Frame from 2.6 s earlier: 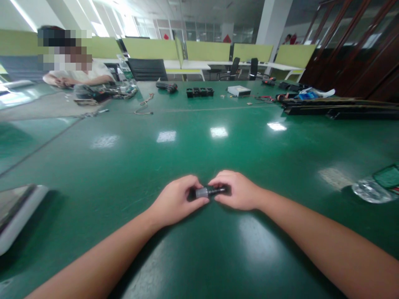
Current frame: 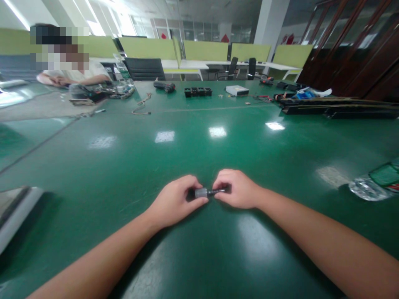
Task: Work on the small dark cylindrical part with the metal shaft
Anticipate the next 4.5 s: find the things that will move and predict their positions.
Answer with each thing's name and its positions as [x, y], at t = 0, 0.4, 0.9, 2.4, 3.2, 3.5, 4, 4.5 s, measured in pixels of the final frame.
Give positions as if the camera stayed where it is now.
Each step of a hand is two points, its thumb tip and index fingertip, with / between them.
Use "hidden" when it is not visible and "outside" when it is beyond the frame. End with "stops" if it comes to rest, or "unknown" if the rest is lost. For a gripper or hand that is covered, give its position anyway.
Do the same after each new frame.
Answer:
right hand: [218, 196]/[216, 194] [221, 195]/[219, 193] [223, 195]/[222, 192] [219, 195]/[213, 189] [216, 199]/[209, 189] [215, 197]/[209, 187] [215, 199]/[209, 191] [211, 197]/[208, 192]

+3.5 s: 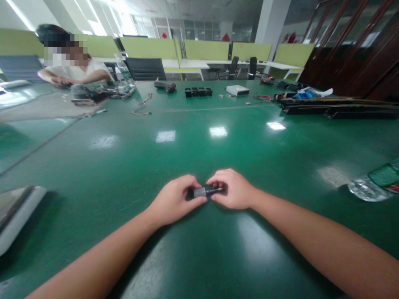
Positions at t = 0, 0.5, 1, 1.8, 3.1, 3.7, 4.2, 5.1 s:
right hand: [214, 197]/[208, 187] [214, 199]/[208, 191] [210, 197]/[207, 192] [210, 197]/[207, 193] [214, 198]/[211, 195] [216, 196]/[216, 194] [221, 195]/[220, 194] [221, 194]/[217, 190]

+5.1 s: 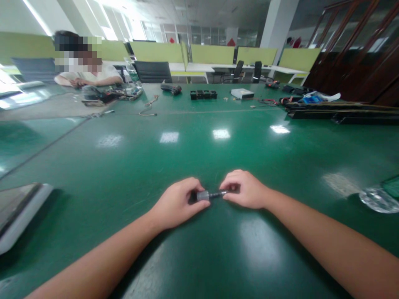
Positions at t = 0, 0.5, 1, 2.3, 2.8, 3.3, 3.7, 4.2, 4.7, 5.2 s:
left hand: [208, 202]/[202, 196] [208, 202]/[202, 196] [206, 199]/[201, 194] [209, 198]/[205, 191] [209, 199]/[205, 192] [209, 199]/[205, 192] [209, 199]/[205, 192] [208, 199]/[204, 193] [207, 198]/[204, 193] [205, 195]/[203, 190]
right hand: [225, 198]/[221, 194] [223, 200]/[214, 188] [219, 202]/[212, 190] [217, 197]/[212, 193] [218, 197]/[214, 194] [217, 199]/[216, 194] [219, 197]/[218, 194] [223, 197]/[222, 194] [225, 194]/[224, 192] [229, 189]/[228, 188]

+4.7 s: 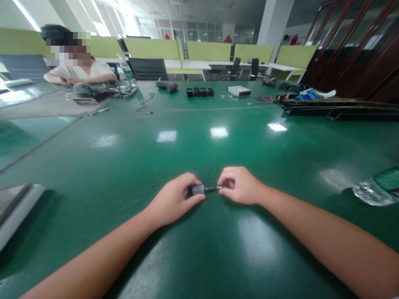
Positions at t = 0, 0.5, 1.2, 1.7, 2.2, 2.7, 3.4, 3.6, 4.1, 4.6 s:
right hand: [222, 191]/[220, 189] [226, 186]/[224, 185] [219, 187]/[213, 181] [217, 191]/[209, 182] [213, 192]/[208, 188] [215, 192]/[211, 189] [217, 190]/[216, 189] [218, 190]/[217, 189] [221, 190]/[219, 188] [225, 187]/[223, 186]

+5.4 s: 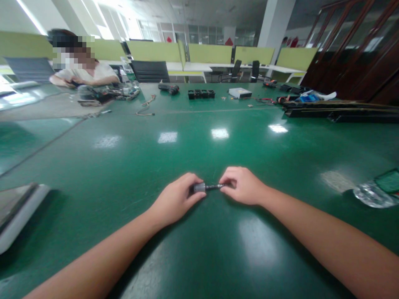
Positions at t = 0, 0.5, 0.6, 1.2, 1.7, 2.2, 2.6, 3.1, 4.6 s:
right hand: [223, 189]/[222, 188] [219, 195]/[209, 180] [219, 196]/[208, 177] [217, 193]/[210, 186] [213, 191]/[208, 188] [213, 191]/[209, 189] [215, 191]/[210, 189] [216, 191]/[211, 189] [222, 189]/[219, 188]

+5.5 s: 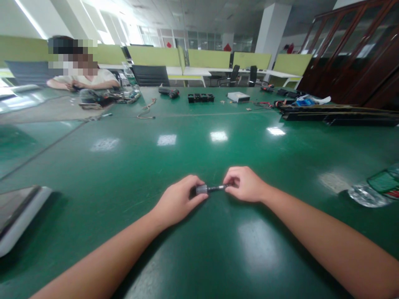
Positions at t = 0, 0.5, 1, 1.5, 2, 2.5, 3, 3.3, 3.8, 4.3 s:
right hand: [228, 189]/[225, 188] [223, 189]/[218, 186] [219, 189]/[217, 187] [220, 193]/[211, 185] [217, 194]/[212, 187] [216, 194]/[212, 189] [214, 196]/[210, 191] [215, 194]/[211, 191] [217, 193]/[213, 192] [218, 194]/[215, 192]

